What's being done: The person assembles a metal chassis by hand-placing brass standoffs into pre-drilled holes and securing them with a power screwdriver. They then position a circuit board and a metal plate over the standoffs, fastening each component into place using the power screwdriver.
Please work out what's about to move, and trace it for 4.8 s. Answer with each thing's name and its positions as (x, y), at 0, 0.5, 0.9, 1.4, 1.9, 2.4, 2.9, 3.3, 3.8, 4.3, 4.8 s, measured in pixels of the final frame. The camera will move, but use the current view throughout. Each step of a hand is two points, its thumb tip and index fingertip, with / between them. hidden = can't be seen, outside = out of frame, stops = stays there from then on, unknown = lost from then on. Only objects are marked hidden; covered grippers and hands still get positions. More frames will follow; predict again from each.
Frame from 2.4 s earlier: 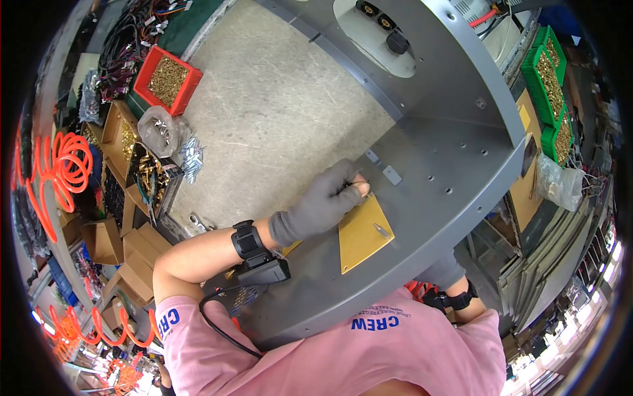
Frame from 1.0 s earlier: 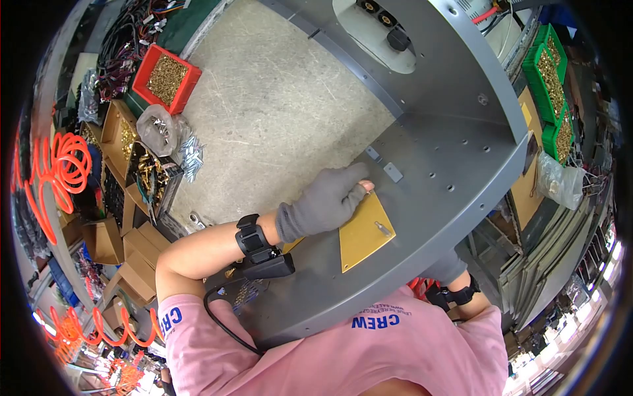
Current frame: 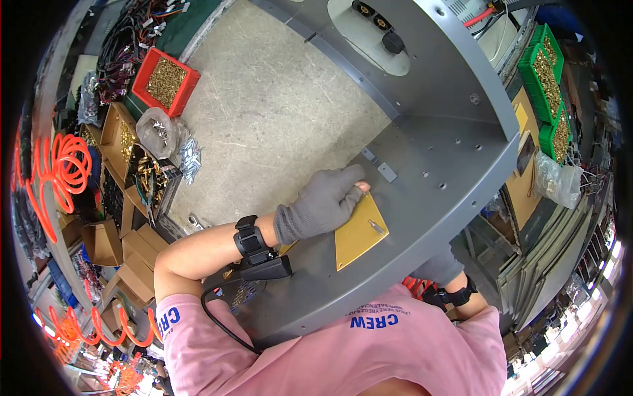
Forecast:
red and grey power screwdriver: hidden hidden hidden (418, 248) (430, 244) (456, 257) (450, 263) (433, 275) (420, 270) (389, 245) (378, 240)
left hand: (363, 187)/(357, 187) (367, 187)/(356, 187) (366, 186)/(359, 187) (321, 139)/(340, 149) (319, 124)/(329, 117) (431, 185)/(430, 151) (438, 286)/(435, 257) (394, 285)/(404, 272) (384, 276)/(391, 263) (339, 223)/(344, 215) (321, 210)/(319, 200)
right hand: (397, 256)/(399, 237) (400, 255)/(402, 237) (400, 254)/(403, 238) (403, 255)/(409, 217) (418, 267)/(433, 228) (444, 280)/(462, 241) (443, 286)/(456, 246) (430, 296)/(437, 261) (422, 291)/(424, 258) (393, 271)/(394, 238) (382, 265)/(386, 232)

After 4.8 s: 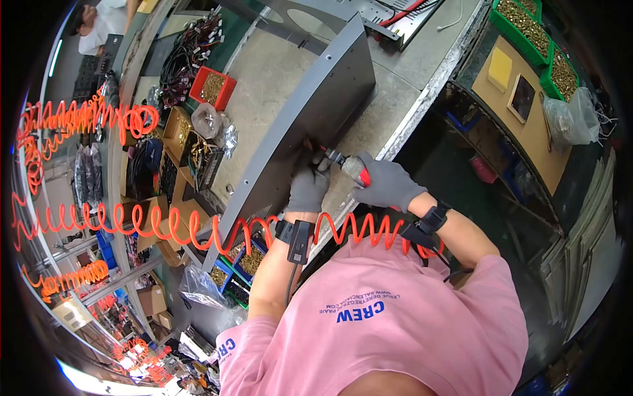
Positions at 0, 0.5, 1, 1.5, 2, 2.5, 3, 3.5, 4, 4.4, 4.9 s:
red and grey power screwdriver: (353, 168) (352, 170) (352, 170) (352, 173) (359, 184) (371, 193) (368, 193) hidden hidden hidden hidden
left hand: (304, 145)/(302, 138) (304, 143)/(305, 138) (296, 208)/(309, 199) (200, 113)/(205, 115) (242, 131)/(243, 134) (206, 86)/(203, 83) (220, 121)/(219, 121) (200, 108)/(204, 107) (284, 162)/(288, 158) stops
right hand: (359, 192)/(363, 165) (353, 193)/(359, 164) (352, 193)/(359, 159) (350, 194)/(358, 165) (347, 198)/(357, 167) (357, 204)/(366, 165) (353, 204)/(364, 168) (359, 197)/(361, 172) (360, 196)/(358, 179) (359, 190)/(354, 172) (359, 201)/(358, 183)

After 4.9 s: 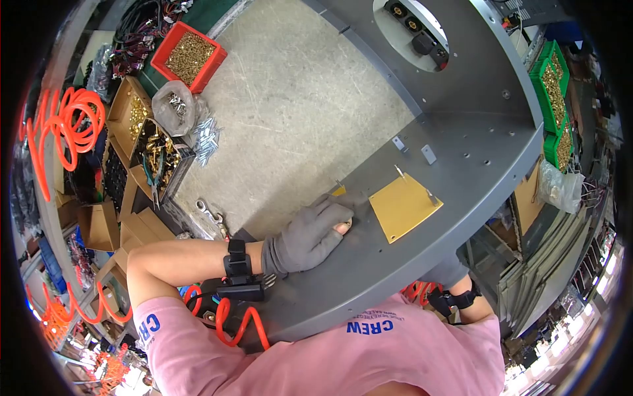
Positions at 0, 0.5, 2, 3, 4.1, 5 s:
silver metal standoff: (349, 223) (350, 223) hidden hidden (370, 197) (373, 197)
left hand: (344, 226)/(348, 221) (343, 228)/(351, 217) (348, 225)/(354, 221) (349, 228)/(353, 223) (368, 192)/(361, 196) (373, 189)/(358, 185)

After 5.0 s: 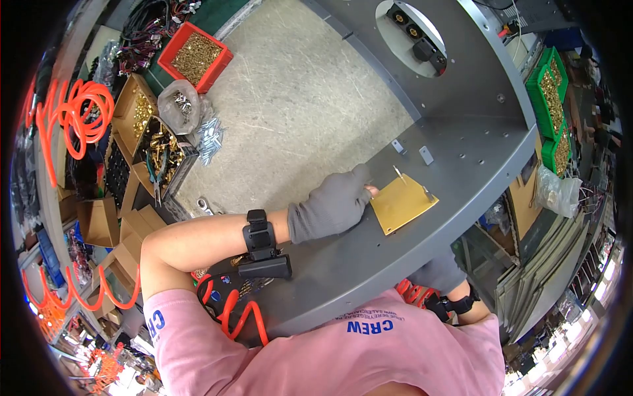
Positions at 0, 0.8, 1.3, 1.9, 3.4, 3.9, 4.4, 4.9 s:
red and grey power screwdriver: hidden hidden hidden (422, 257) (422, 256) (424, 251) (460, 256) (483, 255)
left hand: (373, 189)/(358, 185) (376, 189)/(363, 185) (357, 171)/(347, 169) (191, 102)/(186, 100) (203, 68)/(203, 64) (195, 37)/(195, 43) (549, 126)/(522, 120) (525, 237)/(507, 225)
right hand: (404, 263)/(404, 245) (405, 260)/(405, 244) (405, 262)/(406, 242) (409, 265)/(421, 227) (410, 271)/(427, 241) (411, 273)/(428, 241) (446, 275)/(467, 242) (467, 279)/(493, 238)

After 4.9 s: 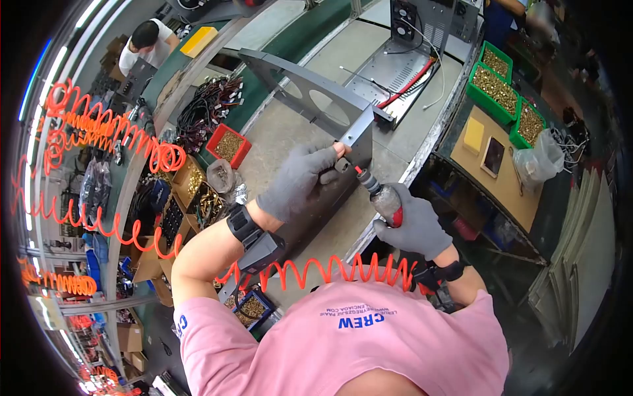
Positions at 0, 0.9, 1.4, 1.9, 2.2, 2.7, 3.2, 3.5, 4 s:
red and grey power screwdriver: (384, 200) (380, 210) (368, 221) (349, 224) (344, 224) (346, 223) (357, 222) (363, 220) (368, 213)
small brass screw: (346, 153) (339, 162) (331, 189) (311, 196) hidden hidden hidden hidden hidden
left hand: (340, 147)/(347, 155) (283, 127)/(297, 127) (275, 170)/(283, 165) (281, 170)/(287, 166) (275, 173)/(280, 166) (279, 182)/(286, 180) (289, 193)/(298, 193) (288, 202)/(295, 196) (285, 207)/(293, 196)
right hand: (379, 223)/(389, 187) (372, 234)/(383, 198) (370, 243)/(376, 217) (358, 247)/(359, 219) (352, 247)/(354, 219) (354, 245)/(357, 219) (358, 243)/(361, 213) (360, 242)/(362, 207) (369, 233)/(366, 196)

